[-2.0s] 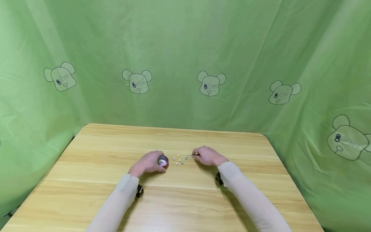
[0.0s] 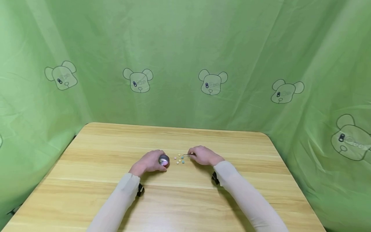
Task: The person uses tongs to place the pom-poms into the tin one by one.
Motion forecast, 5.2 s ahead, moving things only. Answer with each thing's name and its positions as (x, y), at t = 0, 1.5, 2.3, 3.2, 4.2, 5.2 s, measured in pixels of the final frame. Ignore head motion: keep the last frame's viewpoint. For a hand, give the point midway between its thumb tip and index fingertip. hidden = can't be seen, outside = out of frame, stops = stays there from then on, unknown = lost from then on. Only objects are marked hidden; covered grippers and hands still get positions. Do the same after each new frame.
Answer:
small metal tongs: (188, 155) (191, 154) (185, 152) (176, 155) hidden (176, 155)
teal pom-pom: (182, 158) (184, 156) (179, 155) (170, 158) hidden (170, 157)
right hand: (198, 155) (199, 154) (194, 152) (186, 155) unknown

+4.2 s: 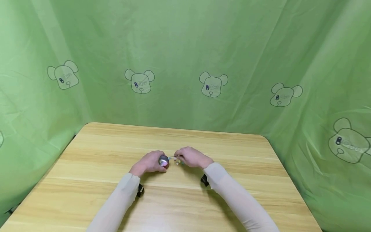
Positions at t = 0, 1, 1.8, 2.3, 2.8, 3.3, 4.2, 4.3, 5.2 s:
small metal tongs: hidden (176, 156) (173, 156) (172, 156) (187, 156) (190, 159) stops

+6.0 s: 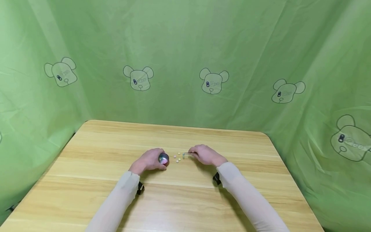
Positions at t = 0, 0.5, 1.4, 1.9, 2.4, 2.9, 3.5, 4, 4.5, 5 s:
small metal tongs: (190, 153) (187, 151) (180, 150) (176, 152) (173, 154) (171, 155) (170, 155) (170, 154) (187, 153) (188, 155)
teal pom-pom: (184, 154) (181, 152) (174, 152) (169, 153) (166, 156) (164, 157) (163, 159) hidden hidden hidden
right hand: (199, 153) (196, 151) (189, 150) (185, 151) (183, 154) (181, 156) (179, 156) (180, 154) (196, 153) (197, 156)

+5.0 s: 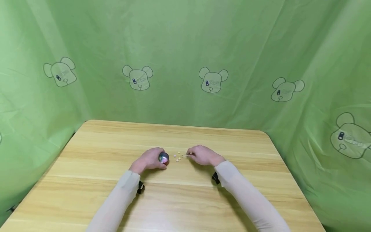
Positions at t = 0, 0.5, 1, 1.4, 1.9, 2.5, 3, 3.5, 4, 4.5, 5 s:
small metal tongs: (188, 155) (187, 156) (186, 156) (185, 157) (186, 155) (185, 156) (183, 158) (183, 157) (185, 153) (181, 153) (180, 153)
yellow pom-pom: (179, 158) (179, 158) (179, 158) (178, 158) (172, 158) stops
right hand: (197, 155) (196, 156) (195, 157) (194, 158) (194, 156) (194, 157) (192, 158) (192, 158) (194, 153) (191, 153) (189, 154)

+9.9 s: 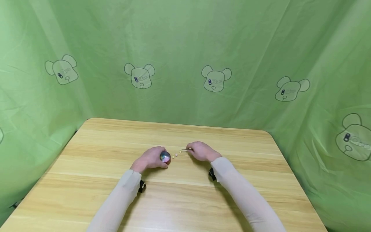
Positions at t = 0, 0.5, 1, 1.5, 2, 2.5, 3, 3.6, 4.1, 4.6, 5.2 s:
small metal tongs: (186, 150) (187, 150) (187, 151) (189, 151) (188, 151) (186, 152) (183, 152) (177, 153) (173, 155) stops
yellow pom-pom: (180, 151) (182, 151) (182, 152) (183, 151) (182, 152) (181, 152) (177, 153) (171, 154) (167, 157) (166, 157) hidden
right hand: (196, 150) (196, 151) (196, 152) (197, 152) (198, 152) (196, 152) (194, 152) (188, 153) (183, 154) stops

